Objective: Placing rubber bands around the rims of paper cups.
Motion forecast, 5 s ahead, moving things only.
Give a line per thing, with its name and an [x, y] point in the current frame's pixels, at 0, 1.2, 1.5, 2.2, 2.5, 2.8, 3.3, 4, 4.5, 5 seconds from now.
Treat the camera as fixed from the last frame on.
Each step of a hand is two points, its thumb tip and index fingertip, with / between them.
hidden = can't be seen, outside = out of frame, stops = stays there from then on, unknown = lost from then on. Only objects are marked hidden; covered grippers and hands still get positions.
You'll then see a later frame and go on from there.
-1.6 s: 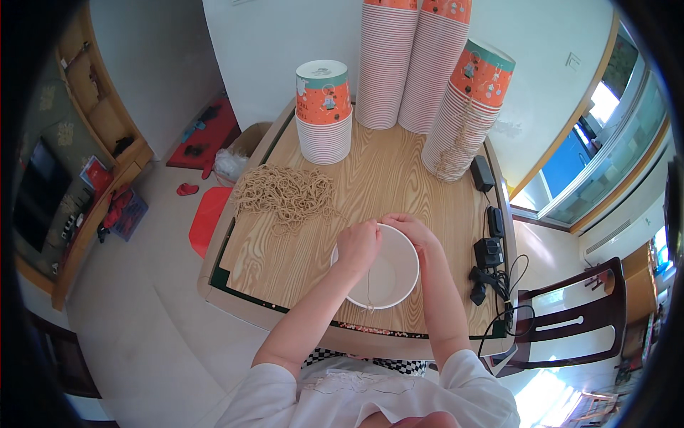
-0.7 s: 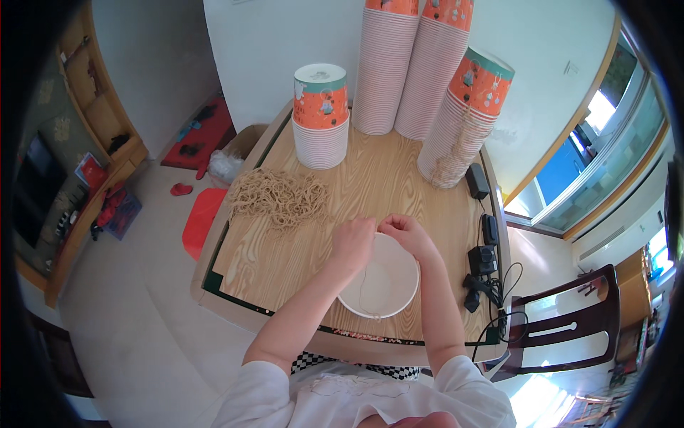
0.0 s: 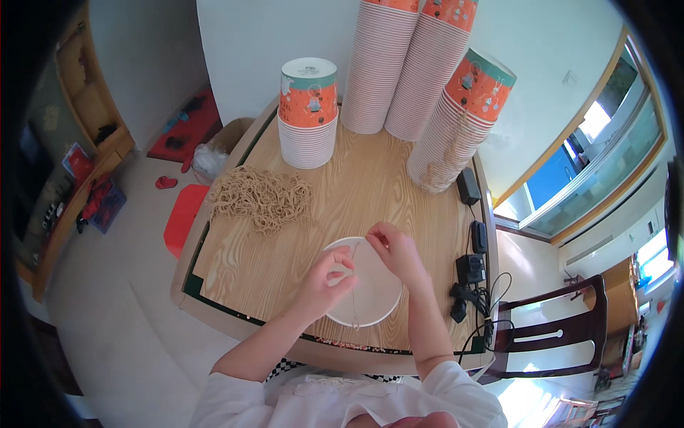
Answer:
orange and white paper cup: [359, 282] [357, 291] [354, 296] [357, 309] [354, 296] [352, 289] [353, 288] [357, 279] [359, 280] [366, 272]
piece of tan twine: [354, 274] [346, 302] [348, 292] [348, 296] [345, 289] [346, 282] [352, 280] [351, 274] [368, 275] [366, 264]
left hand: [356, 276]/[351, 267] [363, 261]/[363, 254] [355, 247]/[355, 241] [354, 266]/[361, 259] [352, 262]/[356, 257] [351, 260]/[352, 252] [353, 259]/[354, 254] [352, 250]/[359, 244] [368, 256]/[369, 256] [356, 244]/[359, 243]
right hand: [370, 238]/[374, 235] [368, 246]/[369, 242] [364, 248]/[363, 246] [379, 268]/[371, 258] [374, 273]/[366, 267] [373, 266]/[366, 260] [373, 258]/[369, 253] [379, 245]/[375, 237] [375, 243]/[374, 232] [372, 278]/[363, 260]

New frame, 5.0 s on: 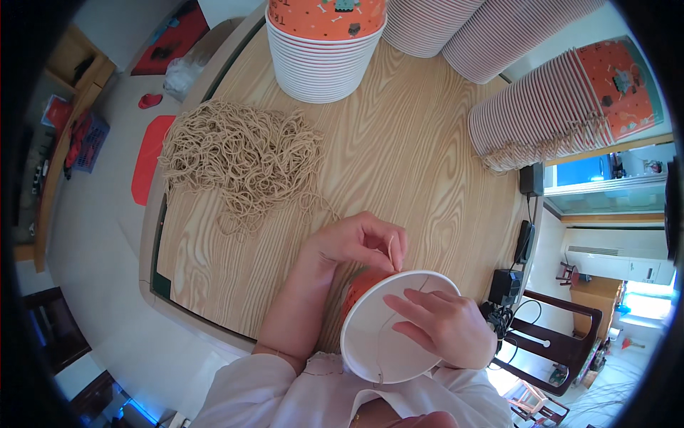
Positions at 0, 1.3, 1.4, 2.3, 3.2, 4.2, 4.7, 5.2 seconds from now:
orange and white paper cup: [395, 324] [413, 319] [414, 319] [414, 320] [413, 317] [414, 328] [397, 332] [397, 341]
piece of tan twine: [398, 310] [441, 310] [441, 310] [426, 301] [418, 295] [415, 316] [408, 320] [371, 328]
left hand: [388, 275]/[392, 270] [436, 254]/[441, 248] [438, 254]/[444, 248] [444, 256]/[445, 249] [432, 246]/[433, 236] [425, 313]/[401, 331] [422, 242]/[396, 286] [403, 279]/[414, 276]
right hand: [401, 329]/[394, 300] [450, 284]/[453, 275] [451, 281]/[455, 273] [450, 261]/[453, 246] [445, 259]/[454, 251] [440, 267]/[448, 264] [429, 272]/[436, 270] [430, 278]/[430, 273]

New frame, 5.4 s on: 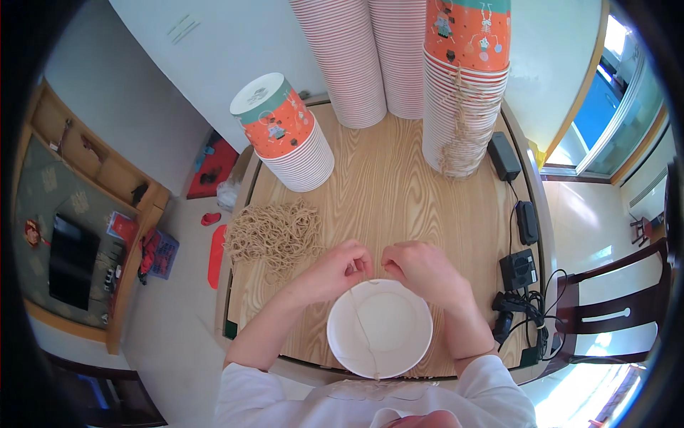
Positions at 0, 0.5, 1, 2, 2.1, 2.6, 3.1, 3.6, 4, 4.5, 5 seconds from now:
orange and white paper cup: [379, 328] [380, 329] [380, 326] [382, 315] stops
piece of tan twine: [359, 319] [366, 319] [370, 315] [375, 307] [376, 307] stops
left hand: [360, 276]/[368, 271] [366, 275]/[370, 273] [376, 278]/[389, 273] [384, 274]/[381, 266] [385, 273]/[383, 264] [381, 270]/[380, 263] [380, 272]/[382, 266] [383, 275]/[382, 266] [381, 271]/[381, 264] [377, 267]/[376, 260] [372, 265]/[369, 261]
right hand: [390, 268]/[392, 266] [387, 264]/[391, 262] [390, 265]/[391, 263] [396, 275]/[400, 269] [396, 274]/[402, 268] [391, 276]/[397, 270] [388, 273]/[396, 268] [390, 270]/[394, 266] [395, 266]/[396, 258] [393, 272]/[394, 263] [382, 286]/[382, 278]

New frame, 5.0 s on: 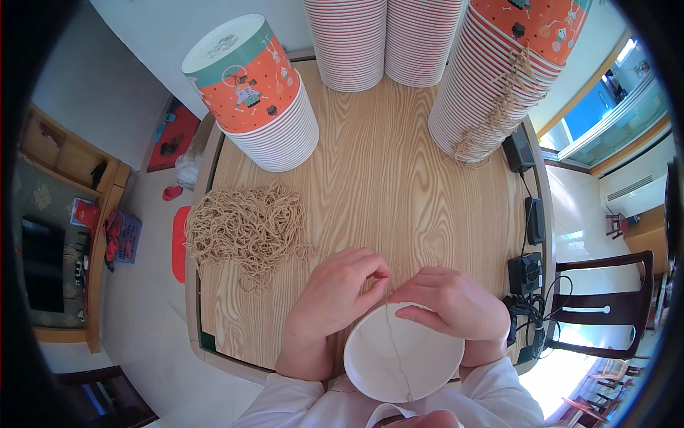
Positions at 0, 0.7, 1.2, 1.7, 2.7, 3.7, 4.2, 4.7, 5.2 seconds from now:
left hand: [385, 283]/[381, 277] [389, 304]/[398, 289] [384, 303]/[389, 292] [380, 300]/[383, 288] [387, 303]/[380, 297] [386, 288]/[381, 283] [385, 288]/[383, 278] [383, 285]/[382, 279] [387, 290]/[387, 282]
right hand: [403, 315]/[399, 301] [406, 314]/[404, 307] [406, 313]/[405, 309] [407, 308]/[405, 298] [403, 301]/[407, 294] [397, 290]/[401, 280] [400, 292]/[401, 283] [400, 291]/[400, 280] [403, 284]/[404, 276]

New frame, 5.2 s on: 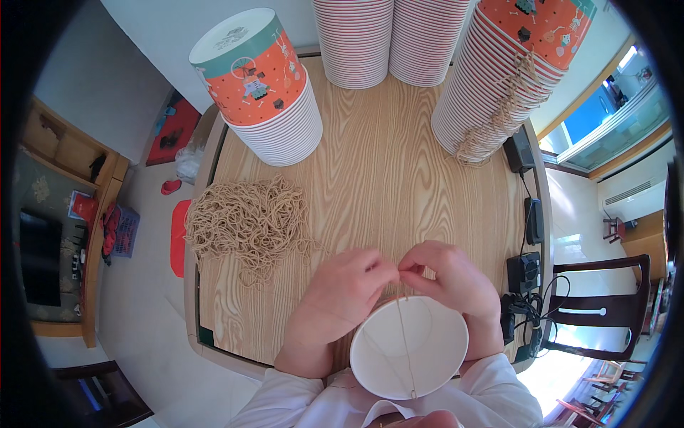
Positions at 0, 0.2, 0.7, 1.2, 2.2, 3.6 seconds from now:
piece of tan twine: [404, 333] [404, 334] [402, 340] [399, 339] [396, 342] [418, 349]
left hand: [389, 285]/[390, 277] [398, 301]/[399, 296] [389, 297]/[389, 292] [387, 300]/[386, 292] [381, 295]/[382, 291] [416, 295]/[409, 285]
right hand: [405, 280]/[405, 272] [406, 281]/[406, 273] [409, 299]/[405, 292] [421, 298]/[401, 297] [428, 305]/[412, 307] [408, 335]/[402, 315]

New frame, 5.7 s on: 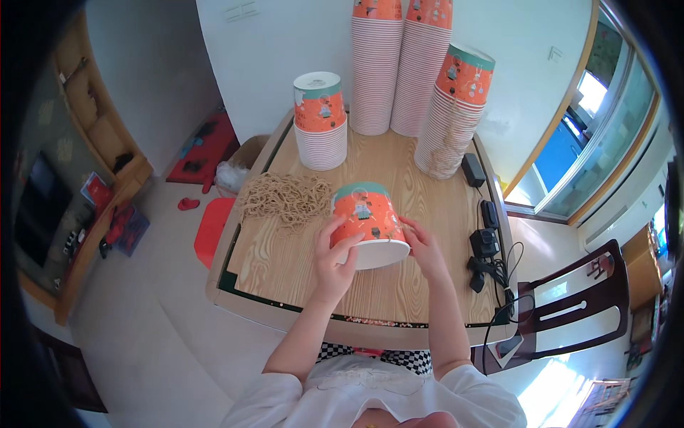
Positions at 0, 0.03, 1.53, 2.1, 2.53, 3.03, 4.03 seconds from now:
orange and white paper cup: [369, 225] [369, 223] [368, 230] [362, 240] stops
left hand: [353, 245]/[358, 232] [354, 245]/[358, 231] [367, 253]/[365, 243] [375, 258]/[370, 249] stops
right hand: [402, 232]/[397, 222] [402, 230]/[397, 221] [389, 253]/[390, 246] [382, 254]/[383, 248] stops

